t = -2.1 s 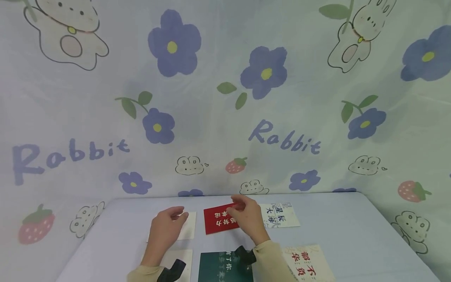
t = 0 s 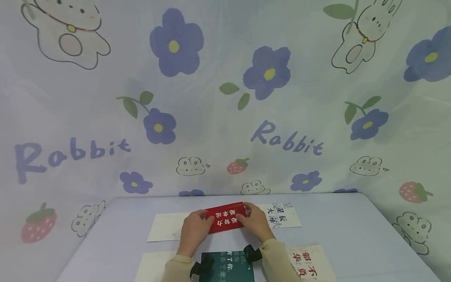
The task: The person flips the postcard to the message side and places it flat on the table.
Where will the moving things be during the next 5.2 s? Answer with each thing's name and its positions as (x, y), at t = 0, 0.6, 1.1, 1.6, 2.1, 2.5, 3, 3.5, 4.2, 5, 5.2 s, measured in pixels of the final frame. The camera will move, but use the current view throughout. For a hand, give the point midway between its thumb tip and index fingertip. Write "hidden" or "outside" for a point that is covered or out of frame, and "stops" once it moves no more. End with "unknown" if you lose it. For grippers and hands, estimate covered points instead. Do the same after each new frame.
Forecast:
red postcard with white back: (225, 218) (226, 218) (228, 223) (227, 222) (226, 217) (225, 215) (224, 214) (225, 213) (224, 211) stops
left hand: (201, 217) (202, 216) (201, 219) (201, 221) (201, 214) (199, 212) (197, 211) (194, 211) (194, 210) stops
right hand: (233, 212) (232, 212) (238, 216) (239, 217) (238, 213) (239, 211) (239, 214) (240, 212) (240, 207) (240, 205) (239, 204)

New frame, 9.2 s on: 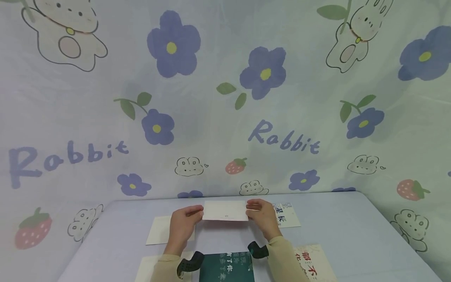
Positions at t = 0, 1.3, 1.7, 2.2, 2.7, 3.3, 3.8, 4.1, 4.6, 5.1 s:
red postcard with white back: (225, 211) (226, 218) (226, 220) (226, 222) stops
left hand: (194, 212) (195, 218) (195, 221) (195, 224) stops
right hand: (240, 209) (239, 215) (239, 217) (237, 219) (237, 219) (236, 220) (237, 222) (237, 220) (233, 217) (231, 221)

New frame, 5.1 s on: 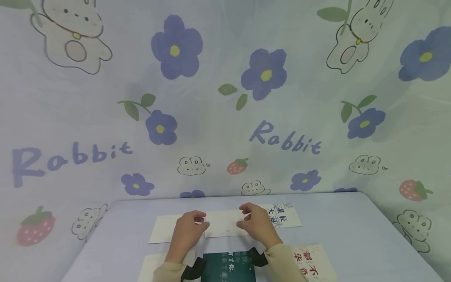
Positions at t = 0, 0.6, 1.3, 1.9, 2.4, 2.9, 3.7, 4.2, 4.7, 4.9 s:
dark green postcard with white back: (228, 270) (228, 270) (228, 270) (228, 270) (228, 270) (227, 268) (226, 259) (226, 257) stops
left hand: (199, 222) (194, 239) (195, 257) (196, 266) (199, 269) (199, 267) (194, 258) (191, 253) stops
right hand: (232, 219) (239, 234) (242, 250) (243, 260) (240, 262) (242, 263) (243, 257) stops

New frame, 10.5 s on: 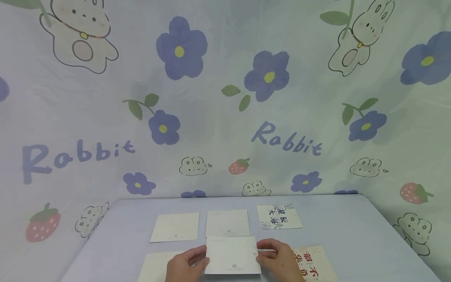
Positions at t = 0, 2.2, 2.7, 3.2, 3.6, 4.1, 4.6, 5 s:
right hand: (250, 254) (245, 266) (245, 267) (245, 265) (249, 254) (256, 238) (262, 222) (268, 215)

